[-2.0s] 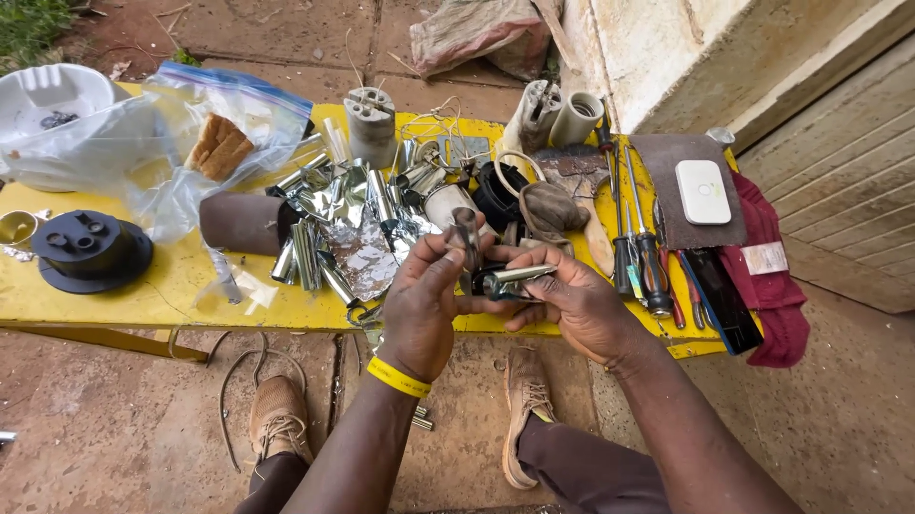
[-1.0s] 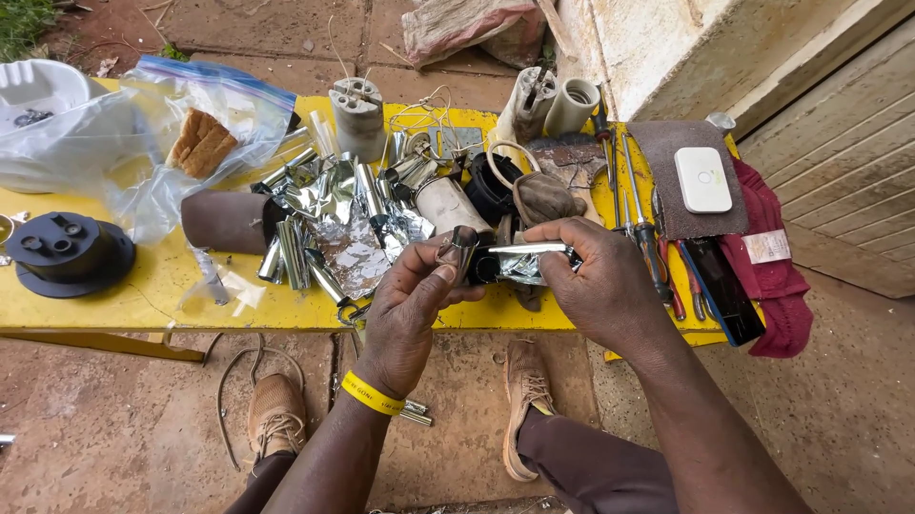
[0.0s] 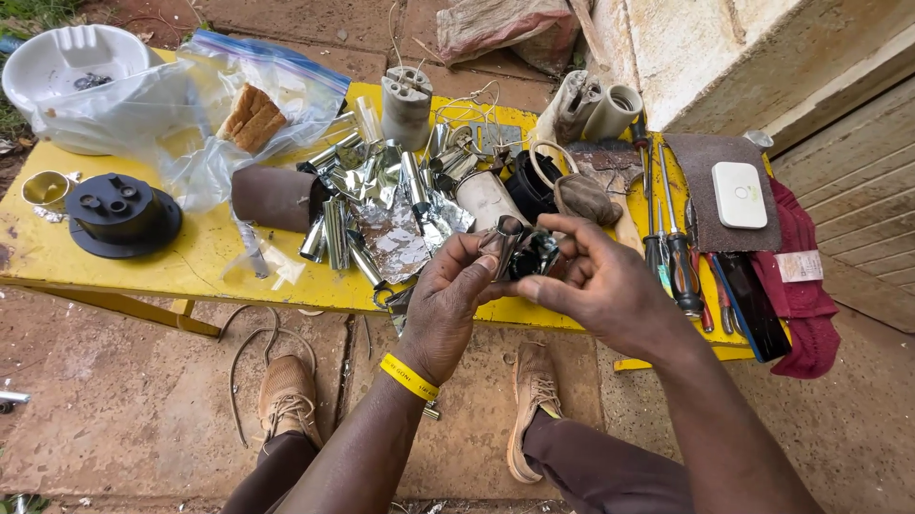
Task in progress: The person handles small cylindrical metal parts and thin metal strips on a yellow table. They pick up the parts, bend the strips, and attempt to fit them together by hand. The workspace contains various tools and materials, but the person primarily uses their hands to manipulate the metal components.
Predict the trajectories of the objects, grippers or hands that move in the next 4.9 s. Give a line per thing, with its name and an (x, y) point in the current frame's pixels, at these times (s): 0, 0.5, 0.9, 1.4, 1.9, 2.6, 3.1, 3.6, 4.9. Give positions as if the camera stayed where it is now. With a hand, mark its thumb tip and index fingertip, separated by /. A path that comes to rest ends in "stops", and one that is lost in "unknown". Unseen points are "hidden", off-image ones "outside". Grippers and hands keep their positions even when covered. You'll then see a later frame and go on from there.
curled silver foil strip: (523, 250) (516, 252) (523, 255) (557, 241) (549, 253) (537, 257) (525, 255) (524, 243) hidden
left hand: (491, 257)/(499, 255) (490, 257)/(497, 256) (513, 268)/(520, 267) (507, 277)/(516, 258) (506, 271)/(508, 247) (509, 266)/(513, 240) (512, 274)/(514, 236) (370, 224)/(372, 196) (532, 214)/(544, 178)
right hand: (533, 284)/(545, 224) (546, 268)/(542, 253) (527, 243)/(528, 223) (610, 238)/(595, 208) (590, 237)/(571, 211) (556, 254)/(549, 228) (547, 252)/(539, 241) (566, 210)/(568, 200) (579, 207)/(572, 182)

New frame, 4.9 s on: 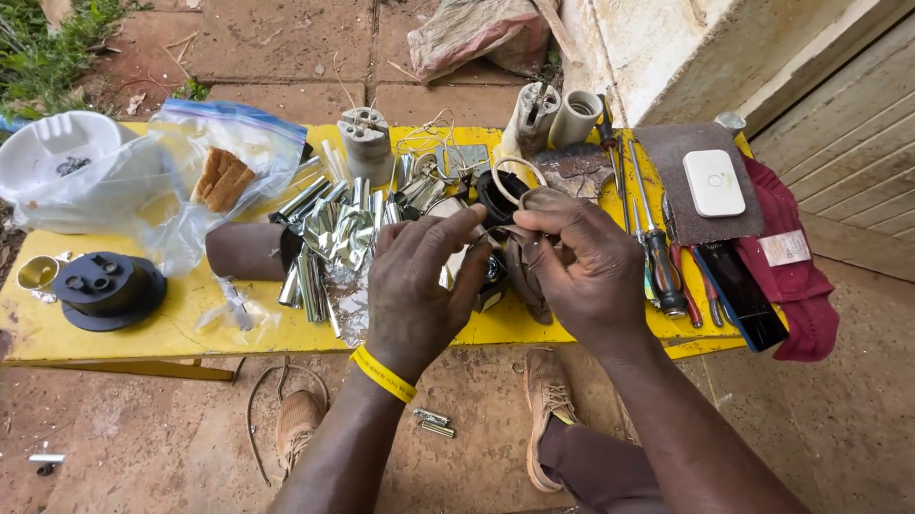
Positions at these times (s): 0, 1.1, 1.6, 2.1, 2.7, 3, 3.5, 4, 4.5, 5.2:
small silver foil piece: (497, 233) (494, 245) (486, 259) (485, 270) (481, 269) (478, 266) hidden hidden hidden hidden
small silver foil piece: hidden hidden hidden hidden hidden hidden (319, 274) (366, 250) (507, 233) (490, 239)
left hand: (482, 244)/(484, 210) (476, 260)/(477, 235) (450, 271)/(472, 215) (457, 273)/(477, 250) (469, 267)/(479, 249) (448, 255)/(460, 244) (337, 280)/(299, 282) (384, 245)/(361, 247) (485, 236)/(483, 228) (466, 233)/(473, 223)
right hand: (526, 231)/(513, 210) (507, 261)/(506, 239) (514, 243)/(507, 234) (503, 246)/(497, 242) (493, 250)/(486, 246) (500, 243)/(496, 241) (511, 220)/(505, 218) (468, 249)/(476, 225) (533, 217)/(526, 200) (518, 231)/(506, 217)

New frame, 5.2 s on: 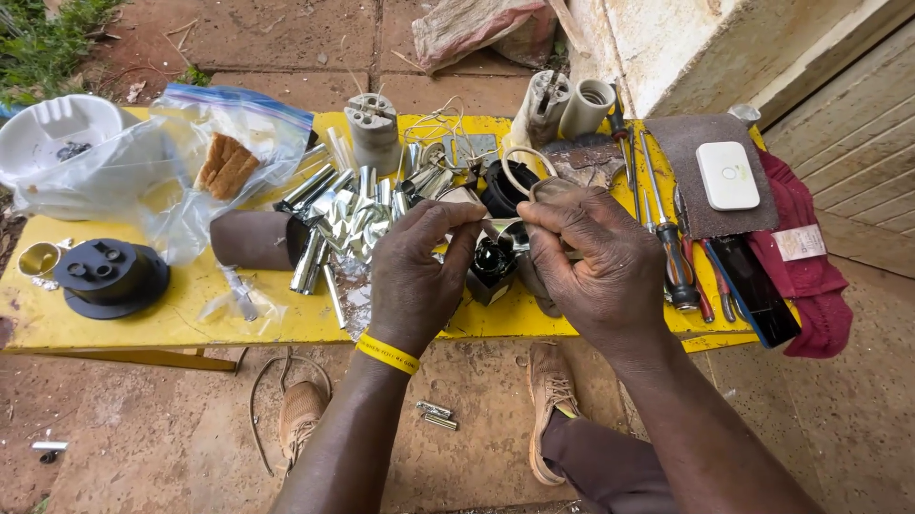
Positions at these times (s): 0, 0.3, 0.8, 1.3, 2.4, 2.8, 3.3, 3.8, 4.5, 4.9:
small silver foil piece: (502, 228) (499, 230) (505, 246) (495, 250) (495, 267) (495, 267) hidden hidden hidden hidden
left hand: (477, 222)/(485, 212) (478, 223)/(486, 214) (487, 253)/(487, 229) (486, 255)/(488, 241) (505, 297)/(479, 224) (504, 297)/(493, 230) (499, 295)/(482, 233) (506, 302)/(483, 232) (482, 259)/(487, 231) (490, 269)/(507, 251)
right hand: (532, 220)/(521, 205) (530, 217)/(512, 202) (526, 220)/(510, 211) (515, 224)/(506, 216) (521, 235)/(493, 224) (551, 278)/(503, 214) (545, 307)/(497, 236) (502, 258)/(498, 236) (520, 277)/(511, 260) (530, 269)/(521, 264)

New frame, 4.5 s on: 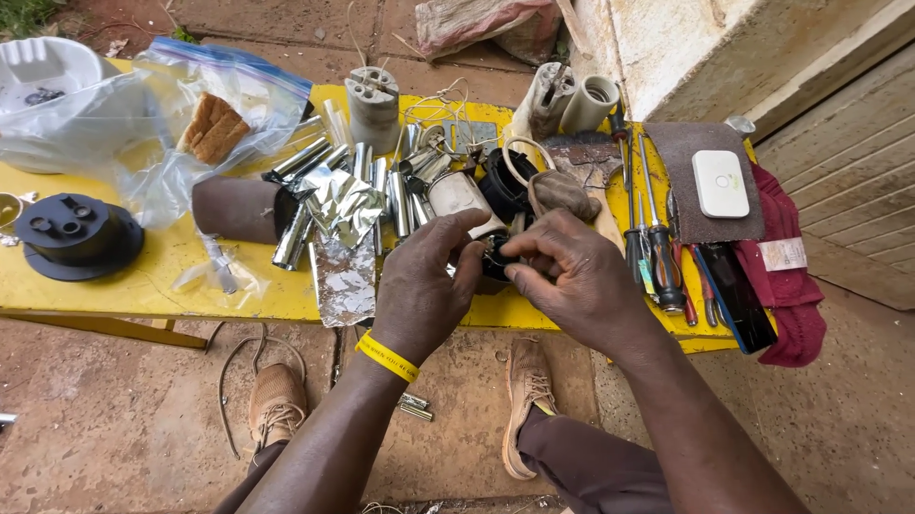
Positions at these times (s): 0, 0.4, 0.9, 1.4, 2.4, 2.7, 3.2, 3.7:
piece of brown bread: (213, 130) (213, 130) (213, 130) (233, 124) (191, 116) (198, 129) (193, 126) (191, 118)
left hand: (476, 246)/(485, 217) (484, 256)/(502, 239) (279, 173)/(287, 138) (246, 130)/(217, 100) (159, 109)/(162, 97) (176, 108)/(153, 124) (165, 116)/(154, 142) (158, 141)/(166, 61)
right hand: (514, 266)/(506, 248) (524, 260)/(516, 253) (535, 233)/(533, 215) (518, 231)/(518, 207) (499, 248)/(501, 221) (501, 247)/(502, 225) (496, 248)/(496, 228) (494, 244)/(495, 234)

